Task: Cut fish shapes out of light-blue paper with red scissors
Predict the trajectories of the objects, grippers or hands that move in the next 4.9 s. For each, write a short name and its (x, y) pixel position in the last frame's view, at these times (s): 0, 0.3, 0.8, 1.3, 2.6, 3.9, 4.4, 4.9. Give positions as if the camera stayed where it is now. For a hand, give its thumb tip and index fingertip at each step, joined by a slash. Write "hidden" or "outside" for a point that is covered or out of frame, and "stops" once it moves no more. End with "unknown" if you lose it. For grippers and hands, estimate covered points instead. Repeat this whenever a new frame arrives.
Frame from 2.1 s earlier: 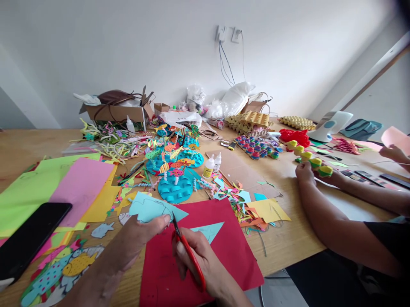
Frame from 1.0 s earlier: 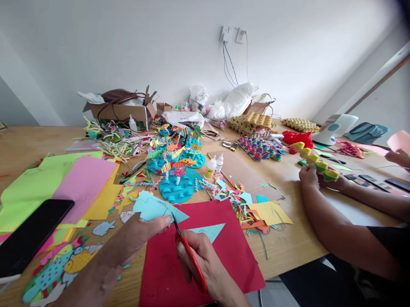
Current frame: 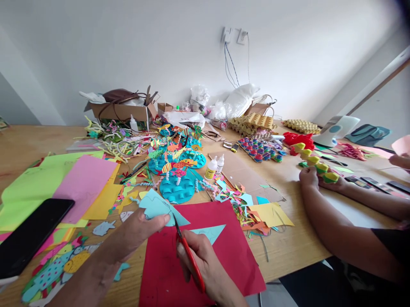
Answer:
light-blue paper with fish drawing: (160, 208) (160, 208) (159, 208) (159, 208) (157, 211) (166, 218) stops
left hand: (169, 215)/(151, 223) (168, 215)/(158, 223) (168, 213)/(151, 221) (167, 213)/(154, 221) (164, 215)/(156, 226) (172, 215)/(159, 231) (173, 216)/(160, 229) (175, 216)/(166, 229)
right hand: (174, 243)/(186, 264) (175, 242)/(186, 263) (174, 242)/(186, 262) (173, 241)/(184, 265) (170, 247)/(184, 265) (180, 237)/(173, 262) (178, 235)/(173, 257) (179, 235)/(175, 258)

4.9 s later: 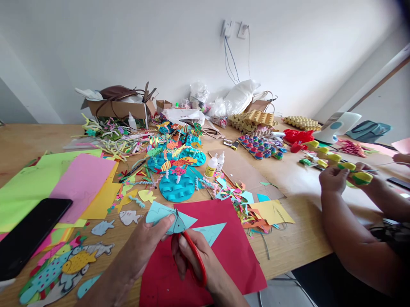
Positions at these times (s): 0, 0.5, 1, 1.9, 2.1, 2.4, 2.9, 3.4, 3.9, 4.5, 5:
red-handled scissors: (191, 243) (190, 244) (189, 247) (190, 252) (189, 252) (187, 253) (189, 252) (188, 251) stops
light-blue paper with fish drawing: (167, 217) (167, 217) (164, 220) (160, 225) (159, 224) (159, 224) (162, 221) (162, 220) (164, 217) (167, 220) (167, 220)
left hand: (175, 215)/(165, 228) (173, 216)/(164, 230) (172, 220)/(159, 229) (170, 228)/(152, 233) (168, 227)/(150, 233) (167, 229)/(153, 234) (172, 223)/(158, 230) (170, 222)/(158, 227) (174, 217)/(162, 225) stops
right hand: (179, 235)/(175, 258) (179, 237)/(180, 262) (177, 241)/(181, 268) (177, 248)/(190, 272) (175, 250)/(191, 271) (177, 253)/(193, 265) (175, 251)/(188, 268) (174, 248)/(191, 265) (176, 241)/(183, 263) (178, 241)/(181, 264) (179, 240)/(181, 264)

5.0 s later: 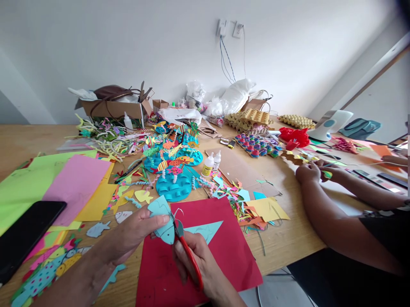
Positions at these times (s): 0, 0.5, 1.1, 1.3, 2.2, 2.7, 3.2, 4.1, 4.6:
light-blue paper with fish drawing: (163, 220) (160, 222) (160, 224) (161, 223) (158, 225) (157, 227) (156, 229) (165, 227) (168, 225)
left hand: (172, 218)/(156, 228) (173, 220)/(158, 229) (168, 221)/(155, 228) (168, 218)/(157, 228) (167, 221)/(153, 231) (165, 222)/(151, 226) (166, 223)/(152, 230) (174, 220)/(160, 235) (176, 218)/(164, 233)
right hand: (175, 239)/(177, 264) (174, 242)/(182, 266) (176, 248)/(189, 261) (176, 247)/(188, 263) (174, 252)/(187, 264) (173, 254)/(184, 267) (171, 253)/(184, 268) (177, 246)/(176, 268) (179, 242)/(178, 267)

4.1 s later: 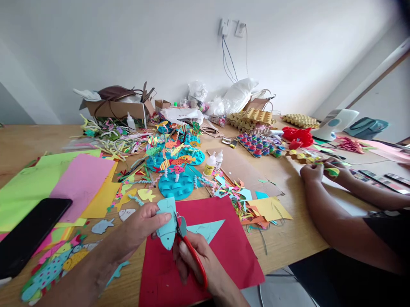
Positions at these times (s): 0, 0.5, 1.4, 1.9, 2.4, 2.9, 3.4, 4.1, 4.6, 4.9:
light-blue paper with fish drawing: (167, 223) (170, 222) (170, 223) (170, 224) (168, 223) (170, 228) (169, 228) (167, 232) (162, 235) (157, 237)
left hand: (176, 217)/(162, 231) (179, 215)/(167, 230) (177, 216)/(162, 231) (178, 216)/(164, 231) (175, 213)/(168, 230) (179, 216)/(172, 235) (177, 215)/(171, 230) (179, 217)/(174, 233) (172, 219)/(167, 231) (172, 226)/(166, 236)
right hand: (179, 242)/(178, 264) (181, 238)/(180, 264) (177, 237)/(181, 261) (176, 237)/(182, 262) (175, 235)/(182, 260) (177, 236)/(181, 261) (178, 237)/(183, 263) (176, 238)/(183, 267) (176, 241)/(184, 263) (176, 250)/(189, 264)

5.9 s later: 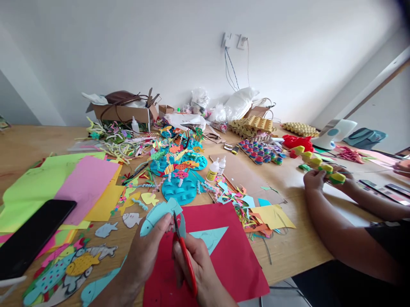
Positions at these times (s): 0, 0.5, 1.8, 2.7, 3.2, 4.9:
red-handled scissors: (184, 250) (186, 253) (186, 254) (188, 254) (193, 252) (193, 260)
light-blue paper with fish drawing: (160, 216) (159, 217) (161, 214) (161, 227) (176, 234) (179, 236)
left hand: (171, 214)/(172, 221) (172, 216)/(169, 224) (174, 218)/(166, 230) (171, 215)/(166, 224) (180, 221)/(183, 227) (178, 217)/(174, 234)
right hand: (174, 240)/(175, 267) (174, 247)/(180, 268) (175, 246)/(183, 267) (174, 250)/(187, 267) (182, 242)/(174, 265) (181, 239)/(179, 274)

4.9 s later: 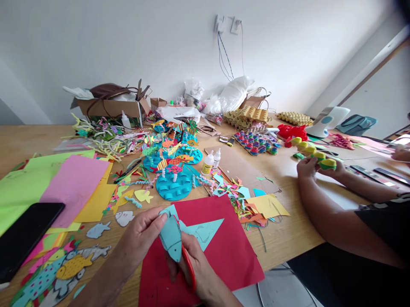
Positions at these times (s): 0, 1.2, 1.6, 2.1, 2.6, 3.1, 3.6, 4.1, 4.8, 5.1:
red-handled scissors: (186, 256) (186, 256) (186, 260) (186, 262) (185, 259) (181, 257) (181, 257) (181, 256) (177, 259) (175, 261)
light-blue paper with fish drawing: (171, 233) (170, 234) (170, 239) (169, 243) (168, 242) (160, 248) (155, 252) (155, 254) (143, 260) (139, 261)
left hand: (170, 214)/(166, 231) (169, 216)/(165, 231) (169, 218)/(165, 234) (170, 221)/(166, 237) (169, 220)/(164, 234) (163, 224)/(162, 228) (163, 226)/(157, 234) (163, 229)/(161, 234) (156, 236)/(157, 239) (154, 239)/(140, 246)
right hand: (173, 236)/(173, 270) (173, 240)/(174, 272) (173, 242)/(175, 272) (170, 247)/(161, 275) (169, 244)/(163, 274) (167, 245)/(173, 269) (170, 250)/(174, 274) (169, 249)/(173, 274) (164, 256)/(181, 274) (164, 260)/(181, 274)

